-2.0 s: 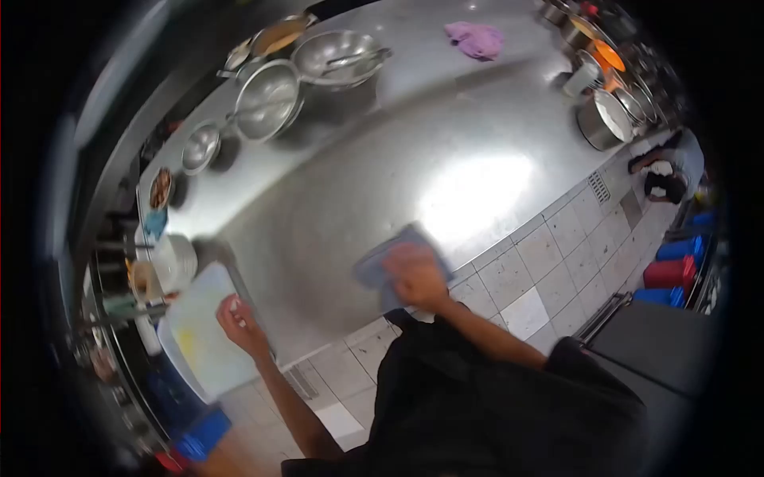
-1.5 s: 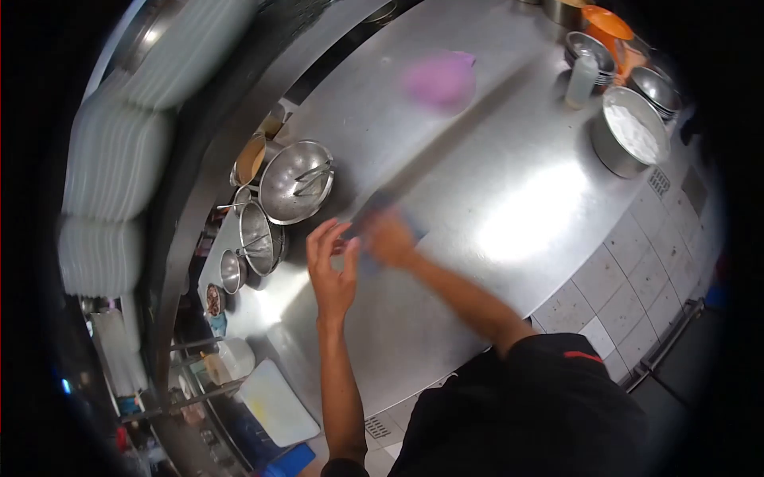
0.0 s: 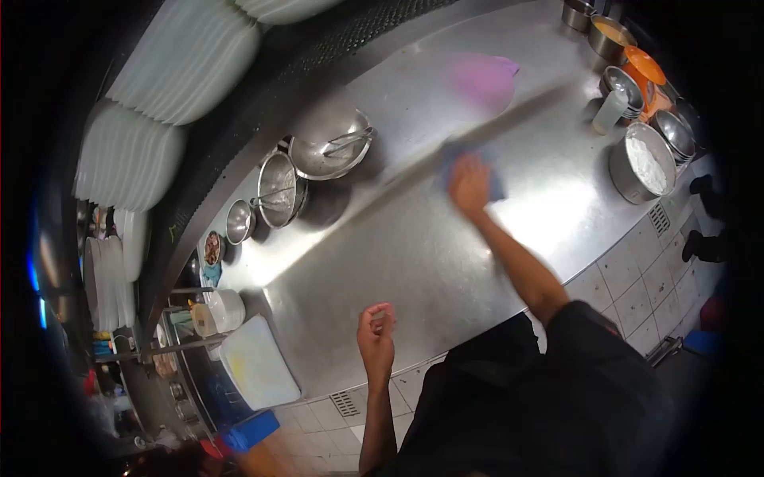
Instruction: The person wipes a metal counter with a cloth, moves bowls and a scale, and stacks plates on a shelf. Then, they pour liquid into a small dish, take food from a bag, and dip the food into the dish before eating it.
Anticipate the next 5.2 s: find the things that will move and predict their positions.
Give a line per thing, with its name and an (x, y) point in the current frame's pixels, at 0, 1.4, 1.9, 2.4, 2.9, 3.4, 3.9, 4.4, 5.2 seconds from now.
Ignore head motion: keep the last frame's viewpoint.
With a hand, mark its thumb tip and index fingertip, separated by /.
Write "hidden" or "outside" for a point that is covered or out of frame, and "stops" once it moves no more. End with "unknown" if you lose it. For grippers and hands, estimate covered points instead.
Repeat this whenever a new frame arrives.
blue-grey cloth: (470, 174) (563, 155) (546, 63) (498, 18) (505, 1) (440, 43) (388, 79) (459, 104) (492, 99)
pink cloth: (482, 81) (482, 81) (482, 83) (462, 101) (467, 102) (492, 97) (396, 183) (341, 89) (336, 104)
left hand: (398, 315)/(393, 309) (499, 150)/(495, 144) (500, 83)/(492, 67) (465, 95)/(456, 85) (470, 99)/(459, 88) (492, 100)/(485, 89) (406, 177)/(383, 183) (353, 74)/(344, 70) (347, 87)/(329, 95)
right hand: (454, 175)/(459, 162) (541, 156)/(558, 136) (525, 52)/(543, 47) (496, 9)/(504, 3) (504, 0)/(507, 0) (444, 39)/(437, 32) (390, 79)/(383, 70) (460, 109)/(457, 110) (494, 100)/(495, 103)

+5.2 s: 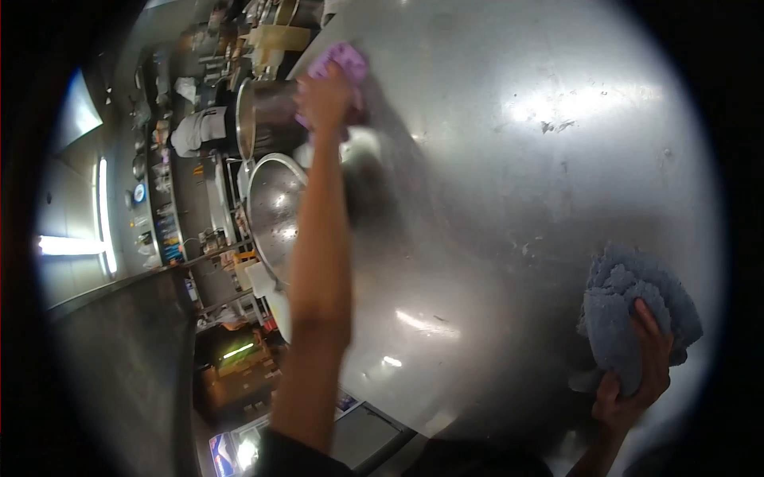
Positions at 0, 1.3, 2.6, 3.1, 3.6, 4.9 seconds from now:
blue-grey cloth: (635, 316) (655, 371) (665, 365) hidden hidden outside
pink cloth: (335, 81) outside (390, 8) hidden hidden outside
left hand: (333, 65)/(307, 78) outside outside unknown
right hand: (613, 369)/(635, 316) (639, 387)/(668, 365) (638, 385)/(661, 361) unknown

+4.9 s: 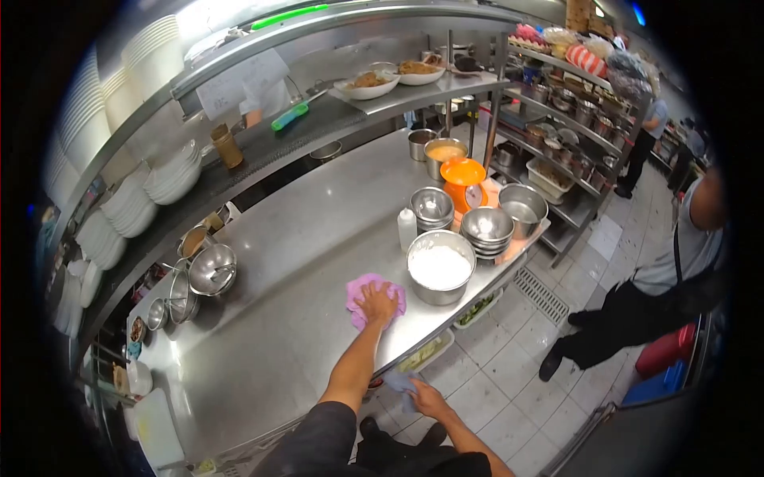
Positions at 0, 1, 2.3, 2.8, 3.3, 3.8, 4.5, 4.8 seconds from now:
blue-grey cloth: (403, 386) (573, 332) (522, 140) (416, 99) (381, 137) (389, 134) (279, 209) (353, 220)
pink cloth: (374, 299) (351, 293) (356, 301) stops
left hand: (397, 296)/(389, 287) (357, 276)/(338, 285) (486, 119)/(491, 123) (486, 127)/(490, 128) (487, 90)/(493, 89) (449, 83)/(448, 88) (460, 83)/(453, 87) (457, 83)/(452, 87)
right hand: (409, 393)/(410, 381) (582, 316)/(577, 327) (527, 131)/(517, 133) (421, 99)/(417, 103) (383, 140)/(372, 137) (396, 137)/(385, 138) (283, 216)/(268, 215) (370, 218)/(354, 227)

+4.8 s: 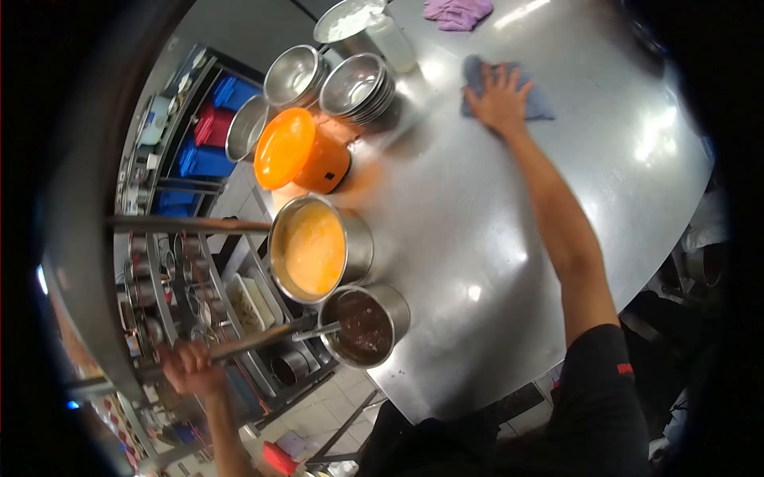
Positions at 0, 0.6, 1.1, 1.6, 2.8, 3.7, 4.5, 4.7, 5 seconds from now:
blue-grey cloth: (505, 91) (473, 271) (487, 249) (474, 179) (473, 320) (355, 298) (315, 102) outside outside
left hand: (158, 351)/(181, 368) (164, 345)/(173, 339) (162, 346)/(168, 346) (163, 342)/(172, 339) (162, 367)/(166, 346) (184, 379)/(187, 355) (160, 167)/(163, 168) (169, 132)/(172, 133) (193, 120)/(198, 119)
right hand: (470, 90)/(491, 64) (435, 336)/(418, 316) (435, 324)/(418, 301) (433, 240)/(428, 212) (399, 426)/(381, 417) (298, 336)/(284, 329) (176, 117)/(196, 106) (165, 32)/(187, 15) outside

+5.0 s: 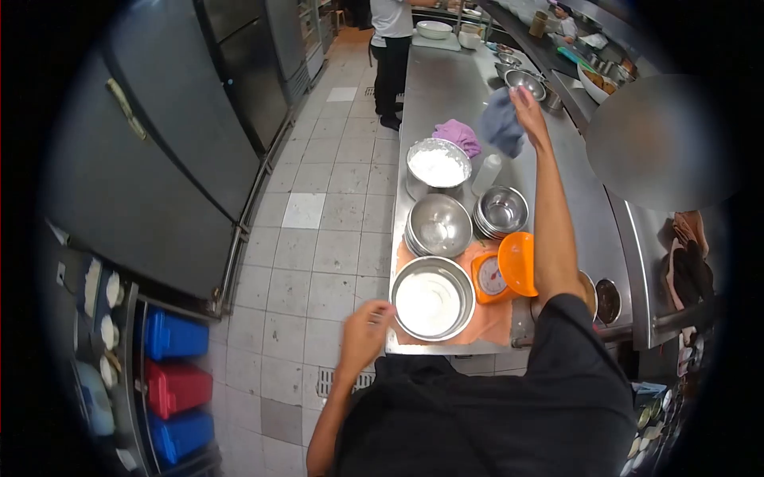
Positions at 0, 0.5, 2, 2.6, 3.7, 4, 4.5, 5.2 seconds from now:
blue-grey cloth: (503, 122) (477, 153) stops
mint green towel: hidden hidden outside outside outside outside (422, 10) (434, 26)
left hand: (391, 313)/(390, 311) (423, 306)/(423, 304) (357, 176)/(367, 177) (271, 141)/(272, 141) (372, 74)/(373, 77) (391, 42)/(394, 45) (419, 3)/(430, 6) (434, 23)/(442, 22)
right hand: (510, 91)/(517, 88) (431, 316)/(432, 316) (356, 149)/(363, 155) (377, 97)/(387, 97) outside outside outside (431, 9)/(434, 6)

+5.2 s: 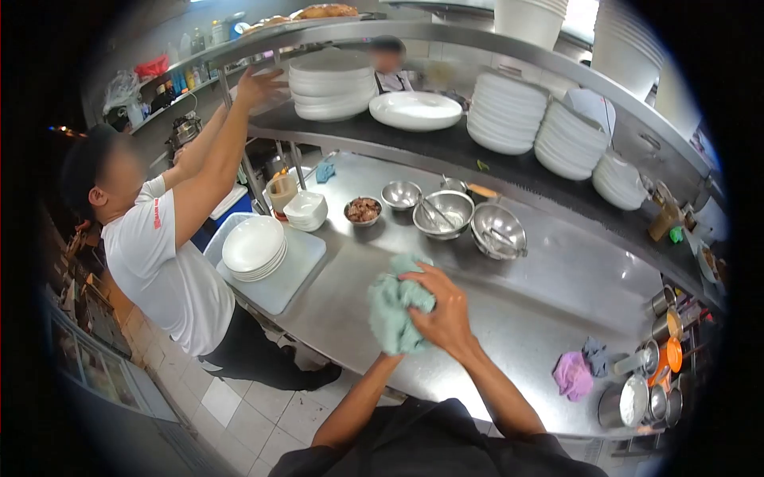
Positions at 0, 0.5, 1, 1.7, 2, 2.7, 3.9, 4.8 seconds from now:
mint green towel: (400, 306) (403, 6) (458, 9) (458, 9) (458, 9) hidden hidden hidden
white oval plate: (415, 111) (415, 111) (415, 111) (374, 133) (362, 266) (374, 255) hidden hidden
left hand: (417, 309)/(406, 282) (382, 303)/(382, 287) (335, 311)/(339, 311) (339, 304)/(342, 306) (310, 278)/(330, 292) (361, 267)/(365, 278) unknown
right hand: (412, 299)/(406, 281) outside (376, 73)/(384, 61) (377, 164)/(376, 139) (360, 288)/(357, 269) (433, 396)/(439, 390) unknown

